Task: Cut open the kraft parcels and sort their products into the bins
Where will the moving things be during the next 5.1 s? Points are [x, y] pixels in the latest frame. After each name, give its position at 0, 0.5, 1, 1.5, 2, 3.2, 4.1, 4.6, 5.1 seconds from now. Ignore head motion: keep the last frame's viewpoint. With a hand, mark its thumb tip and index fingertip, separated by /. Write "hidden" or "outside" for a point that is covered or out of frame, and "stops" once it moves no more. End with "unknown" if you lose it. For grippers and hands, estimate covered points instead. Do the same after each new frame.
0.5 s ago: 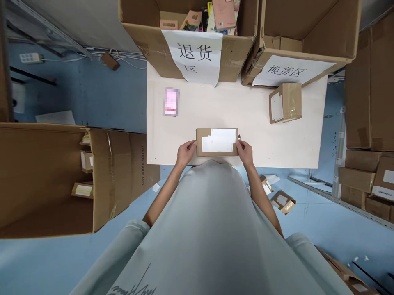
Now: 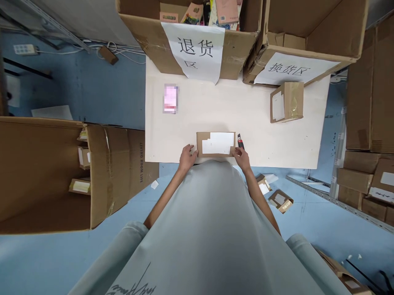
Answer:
long kraft parcel with white labels: [215, 144] [229, 144] [216, 144] [204, 144] [216, 145] [225, 137] [225, 137] [220, 140] [213, 142]
taped kraft parcel: [287, 102] [287, 102] [287, 102] [287, 102] [287, 102] [288, 102] [268, 98] stops
red and black utility knife: [241, 143] [241, 143] [241, 143] [241, 143] [241, 143] [241, 143] [241, 143] [241, 143] [224, 147]
left hand: [198, 149]/[195, 145] [223, 162]/[227, 152] [202, 153]/[200, 145] [183, 150]/[183, 144] [203, 158]/[199, 149] [270, 126]/[270, 117] [200, 134]/[193, 127] [203, 144]/[201, 138] [201, 145]/[201, 135]
right hand: [231, 150]/[233, 148] [246, 151]/[246, 150] [230, 151]/[232, 150] [208, 163]/[207, 152] [227, 159]/[230, 149] [277, 115]/[293, 110] [251, 124]/[273, 120] [242, 144]/[243, 145] [245, 146]/[246, 144]

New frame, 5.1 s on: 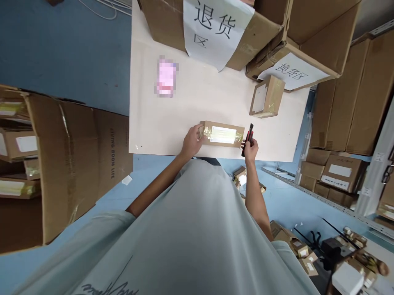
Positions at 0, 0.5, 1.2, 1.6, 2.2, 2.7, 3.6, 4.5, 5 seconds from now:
long kraft parcel with white labels: [222, 134] [221, 134] [221, 133] [221, 133] [225, 133] [242, 136] [251, 134] [247, 136] [243, 132]
red and black utility knife: [247, 140] [224, 139] [218, 136] [219, 134] [242, 136] [251, 140] [255, 141] [248, 140] [250, 135]
left hand: [204, 136]/[204, 126] [206, 136]/[210, 129] [206, 136]/[210, 128] [206, 136]/[209, 127] [206, 134]/[208, 127] [216, 138]/[216, 132] [240, 136]/[234, 123] [226, 134]/[219, 120] [222, 139]/[220, 125]
right hand: [246, 140]/[246, 139] [220, 140]/[224, 139] [214, 136]/[220, 134] [216, 135]/[222, 134] [242, 137]/[243, 136] [252, 141]/[251, 140] [261, 143]/[257, 144] [247, 137]/[240, 142] [249, 133]/[243, 140]

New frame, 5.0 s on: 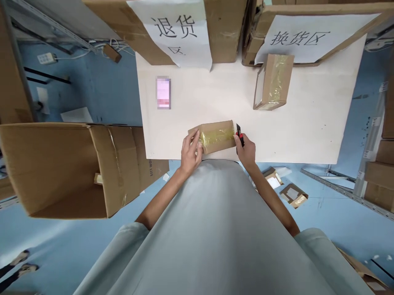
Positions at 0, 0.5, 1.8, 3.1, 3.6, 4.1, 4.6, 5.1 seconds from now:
long kraft parcel with white labels: [213, 137] [215, 137] [217, 138] [220, 141] [226, 138] [224, 142] stops
red and black utility knife: [240, 136] [237, 140] [204, 152] [207, 158] [247, 153] [242, 153] [240, 151] [238, 151]
left hand: [200, 145]/[200, 129] [201, 128]/[202, 124] [208, 130]/[209, 129] [207, 133]/[208, 132] [235, 153]/[236, 130] [230, 159]/[240, 140] stops
right hand: [236, 134]/[236, 142] [230, 138]/[234, 141] [203, 156]/[208, 149] [209, 169]/[210, 158] [241, 154]/[247, 145] [240, 154]/[243, 144] [239, 153]/[243, 144] [238, 153]/[241, 149]

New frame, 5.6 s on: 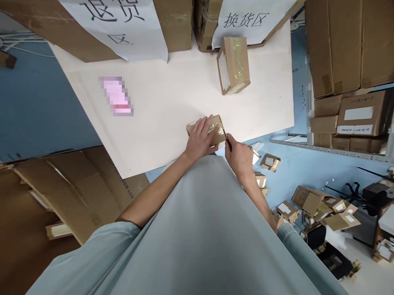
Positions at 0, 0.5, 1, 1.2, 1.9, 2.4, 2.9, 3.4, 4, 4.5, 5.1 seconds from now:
long kraft parcel with white labels: [208, 131] [208, 131] [202, 131] [196, 133] [189, 133] [196, 129] [195, 130] [199, 131] [202, 130] [197, 131] [190, 134]
red and black utility knife: [228, 142] [226, 139] [228, 143] [229, 133] [222, 134] [203, 133] [190, 135] [206, 130] [229, 124] [226, 123] [217, 128]
left hand: [216, 145]/[222, 125] [215, 145]/[221, 125] [212, 145]/[213, 123] [198, 151]/[193, 129] [175, 145]/[168, 135] [180, 139]/[179, 130] [180, 138]/[180, 130] [182, 138]/[182, 132] [185, 137]/[182, 131] [182, 138]/[174, 134] [184, 143]/[181, 134]
right hand: [227, 141]/[227, 136] [229, 143]/[228, 136] [225, 146]/[227, 136] [227, 136]/[226, 132] [213, 124]/[219, 132] [201, 134]/[203, 131] [186, 137]/[191, 133] [210, 129]/[209, 129] [230, 125]/[228, 124] [225, 123]/[220, 125] [215, 124]/[212, 130]

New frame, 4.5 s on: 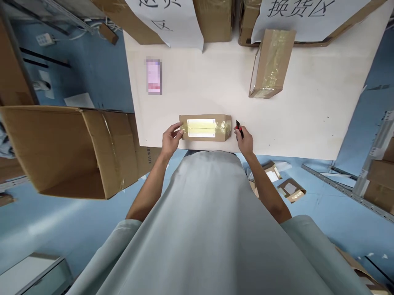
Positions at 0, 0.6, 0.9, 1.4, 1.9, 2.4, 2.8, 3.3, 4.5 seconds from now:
long kraft parcel with white labels: [205, 128] [192, 128] stops
red and black utility knife: [239, 129] [223, 131] [219, 128] [208, 134] [185, 139] [184, 140] [188, 152] [226, 140] [215, 131]
left hand: [186, 129]/[183, 123] [181, 135]/[184, 125] [178, 134]/[183, 127] [182, 120]/[181, 119] [182, 120]/[182, 118] [180, 118]/[181, 118] [178, 121]/[180, 119] [211, 135]/[216, 133] [211, 137]/[216, 129]
right hand: [237, 129]/[234, 130] [220, 127]/[219, 132] [210, 127]/[214, 128] [199, 136]/[205, 134] [179, 141]/[186, 138] [180, 144]/[188, 145] [184, 154]/[191, 152] [220, 134]/[223, 135] [213, 132]/[215, 132]

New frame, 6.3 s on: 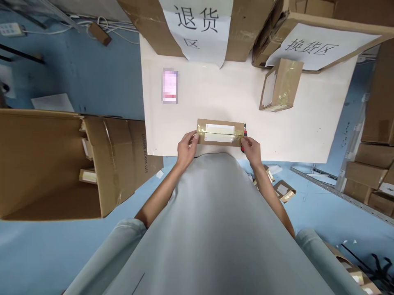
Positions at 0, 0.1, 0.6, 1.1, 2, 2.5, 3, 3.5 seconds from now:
long kraft parcel with white labels: [220, 133] [224, 133] [223, 135] [222, 129] [221, 134] [221, 127] [221, 117] [225, 124]
left hand: [198, 135]/[198, 132] [204, 135]/[202, 132] [207, 142]/[203, 142] [208, 142]/[207, 126] [205, 141]/[193, 133] [195, 126]/[189, 120] [207, 132]/[201, 122] [201, 123]/[198, 112]
right hand: [241, 138]/[239, 139] [244, 138]/[242, 139] [237, 139]/[238, 136] [223, 133]/[240, 120] [245, 138]/[246, 137] [256, 127]/[247, 129] [236, 132]/[236, 126] [249, 124]/[249, 120]

